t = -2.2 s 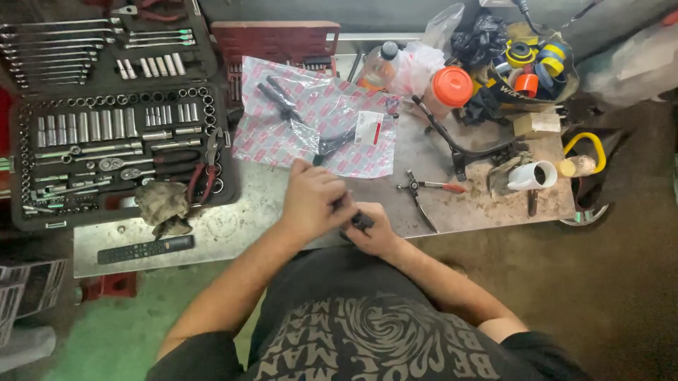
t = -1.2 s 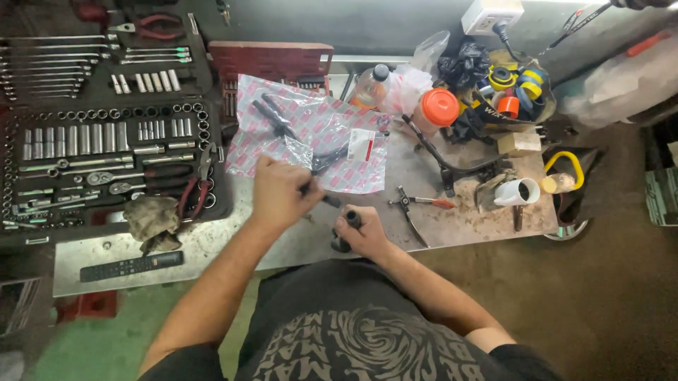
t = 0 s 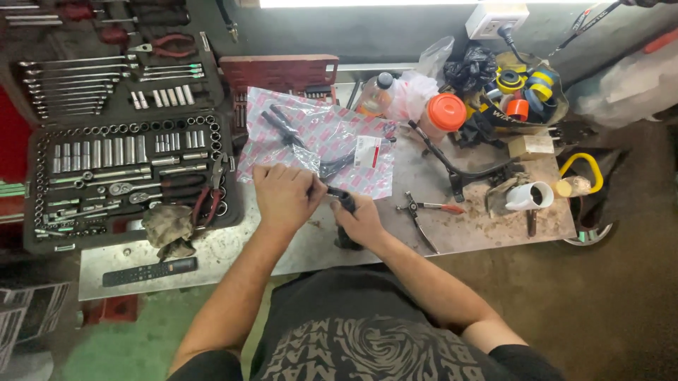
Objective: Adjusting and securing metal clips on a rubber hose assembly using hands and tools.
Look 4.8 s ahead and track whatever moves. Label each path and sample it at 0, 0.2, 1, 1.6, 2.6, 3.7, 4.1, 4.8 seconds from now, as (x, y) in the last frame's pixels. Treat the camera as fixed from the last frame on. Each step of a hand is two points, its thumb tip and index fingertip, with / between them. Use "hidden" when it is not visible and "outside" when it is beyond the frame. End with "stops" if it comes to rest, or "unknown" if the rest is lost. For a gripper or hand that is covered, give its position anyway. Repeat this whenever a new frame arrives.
black rubber hose assembly: (347, 206) (348, 202) (342, 218) (339, 216) (305, 194) (356, 130) (366, 130) (379, 127)
small black brush: (326, 189) (328, 188) (333, 185) (302, 170) (227, 96) (330, 211) (323, 199) (312, 178)
left hand: (315, 178)/(307, 187) (328, 190)/(322, 196) (345, 211)/(333, 190) (327, 186)/(319, 188) (243, 125)/(248, 131) (337, 221)/(333, 211) (344, 216)/(338, 211) (321, 178)/(313, 185)
right hand: (335, 204)/(341, 219) (338, 198)/(343, 214) (358, 194)/(338, 189) (345, 247)/(356, 202) (369, 246)/(322, 218) (339, 219)/(357, 184) (343, 219)/(366, 192) (347, 214)/(374, 180)

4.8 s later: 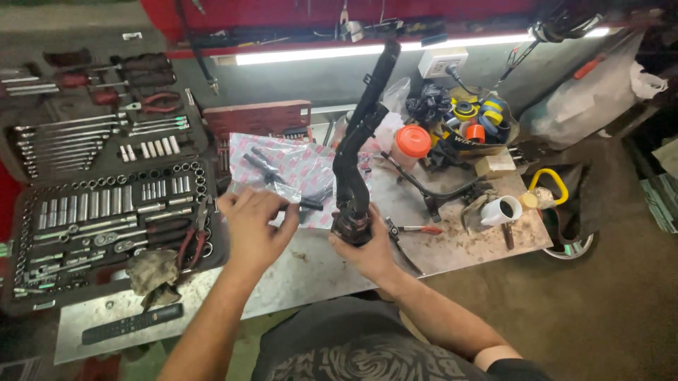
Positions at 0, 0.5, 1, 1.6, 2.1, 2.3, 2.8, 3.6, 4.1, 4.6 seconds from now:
black rubber hose assembly: (347, 157) (356, 161) (351, 129) (415, 170) (406, 172) (399, 177) (365, 154) (329, 121) (331, 147) (333, 175)
small black brush: (288, 206) (298, 234) (295, 229) (361, 249) (373, 233) (377, 238) (323, 209) hidden hidden hidden
left hand: (297, 206)/(290, 213) (329, 241)/(319, 235) (297, 237)/(303, 229) (370, 255)/(356, 248) (371, 234)/(355, 244) (372, 245)/(359, 248) (328, 211)/(313, 218) (295, 189)/(286, 187) (297, 203)/(288, 205) (322, 228)/(315, 228)
right hand: (326, 239)/(349, 205) (324, 253)/(332, 214) (385, 248)/(338, 189) (380, 271)/(392, 215) (392, 263)/(402, 229) (391, 263)/(403, 227) (348, 242)/(360, 200) (299, 207)/(314, 184) (310, 228)/(324, 202) (319, 235)/(335, 209)

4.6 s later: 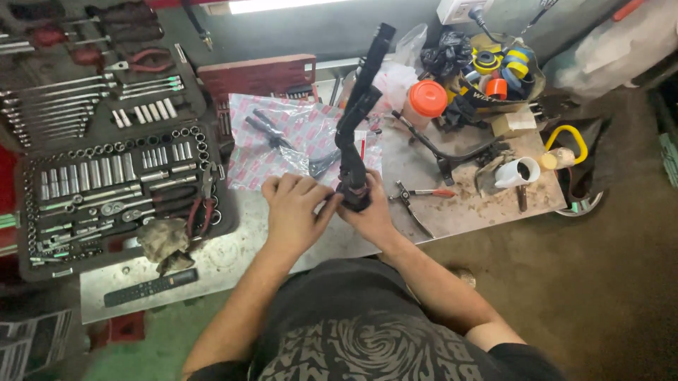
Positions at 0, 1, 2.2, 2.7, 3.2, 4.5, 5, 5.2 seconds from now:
black rubber hose assembly: (346, 140) (356, 147) (286, 203) (246, 239) (328, 204) (351, 142) (349, 139) (354, 144)
small black brush: hidden (346, 198) hidden hidden hidden (303, 266) (313, 261) (312, 259)
left hand: (337, 198)/(330, 198) (347, 199)/(343, 207) (336, 220)/(318, 212) (277, 243)/(273, 249) (359, 242)/(359, 243) (360, 221)/(354, 241) (372, 221)/(366, 239) (368, 216)/(360, 233)
right hand: (333, 203)/(349, 176) (353, 208)/(371, 185) (324, 247)/(319, 211) (306, 293)/(270, 234) (393, 267)/(333, 249) (374, 226)/(344, 203) (375, 225)/(346, 204) (380, 229)/(349, 211)

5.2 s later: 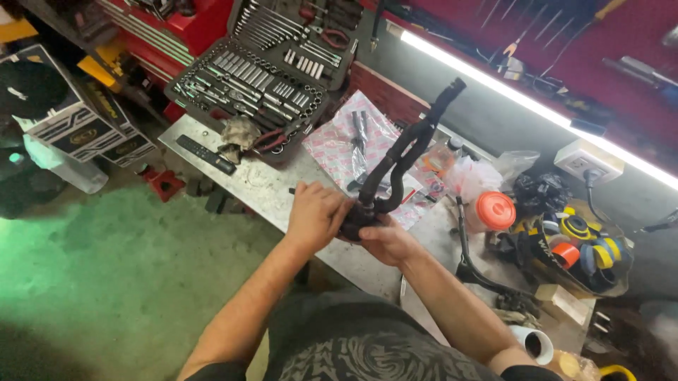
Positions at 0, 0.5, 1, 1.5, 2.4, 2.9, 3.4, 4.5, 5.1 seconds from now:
black rubber hose assembly: (394, 163) (402, 165) (401, 164) (403, 161) (406, 165) (403, 147) (405, 169) (402, 183) (412, 188)
small black brush: (293, 192) (295, 191) (299, 175) (310, 170) (313, 162) (304, 142) (295, 124) (325, 149) (319, 135)
left hand: (353, 202)/(339, 213) (352, 202)/(339, 213) (354, 204)/(346, 206) (365, 208)/(350, 207) (362, 204)/(345, 204) (329, 167)/(322, 168) (324, 168)/(317, 167) (327, 153)/(320, 150) (322, 138)/(313, 138)
right hand: (357, 237)/(350, 206) (362, 242)/(356, 208) (356, 239)/(354, 200) (359, 237)/(355, 200) (361, 241)/(357, 205) (340, 206)/(352, 176) (336, 213)/(357, 186) (331, 194)/(357, 177) (336, 197)/(369, 187)

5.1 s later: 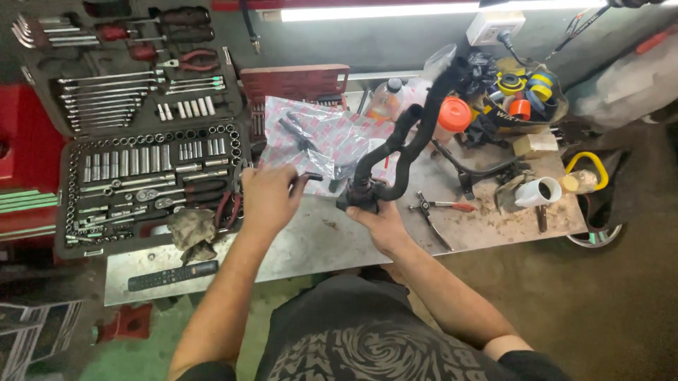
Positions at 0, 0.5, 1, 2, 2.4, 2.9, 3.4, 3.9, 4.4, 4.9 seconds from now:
black rubber hose assembly: (404, 157) (401, 158) (404, 168) (417, 128) (422, 120) (409, 126) (398, 167) (372, 237) (374, 267) (384, 210)
small black brush: (300, 178) (316, 195) (318, 174) (317, 163) (342, 131) (362, 153) (315, 216) (268, 323) (292, 295) (307, 224)
left hand: (306, 179)/(295, 185) (321, 194)/(320, 194) (319, 178)/(310, 184) (379, 152)/(368, 158) (338, 136)/(331, 143) (356, 160)/(354, 163) (331, 217)/(323, 212) (285, 313)/(280, 309) (300, 293)/(301, 289) (264, 233)/(252, 231)
right hand: (349, 214)/(363, 182) (344, 221)/(346, 186) (334, 223)/(333, 190) (368, 191)/(366, 176) (374, 185)/(371, 167) (376, 205)/(369, 177) (369, 256)/(350, 216) (347, 335)/(322, 285) (350, 373)/(329, 308) (371, 300)/(349, 259)

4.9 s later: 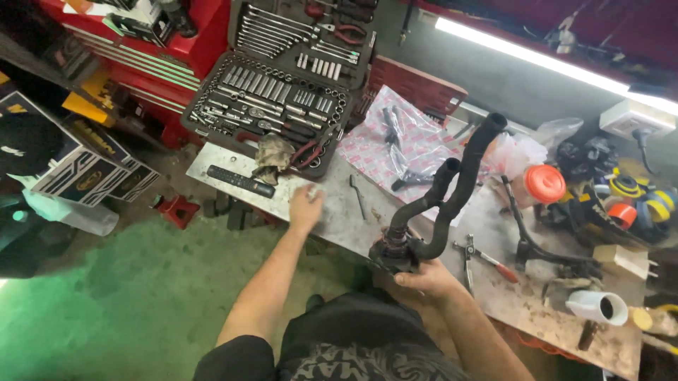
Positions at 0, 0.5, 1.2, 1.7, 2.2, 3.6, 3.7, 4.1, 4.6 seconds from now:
black rubber hose assembly: (438, 212) (445, 163) (380, 154) (327, 190) (337, 189) (383, 161) (377, 162) (371, 170) (394, 179)
dirty beige rag: (272, 157) (269, 159) (351, 216) (307, 232) (321, 240) (371, 193) (372, 192) (373, 214) (377, 233)
left hand: (321, 191)/(312, 186) (258, 165)/(262, 165) (353, 214)/(342, 200) (317, 216)/(297, 235) (323, 219)/(308, 229) (380, 184)/(360, 185) (380, 185)/(360, 179) (381, 185)/(371, 176) (390, 190)/(402, 196)
right hand: (384, 279)/(384, 237) (403, 239)/(395, 200) (362, 245)/(346, 211) (323, 273)/(315, 248) (332, 278)/(324, 243) (380, 247)/(368, 220) (379, 247)/(372, 225) (383, 257)/(375, 234) (419, 264)/(388, 244)

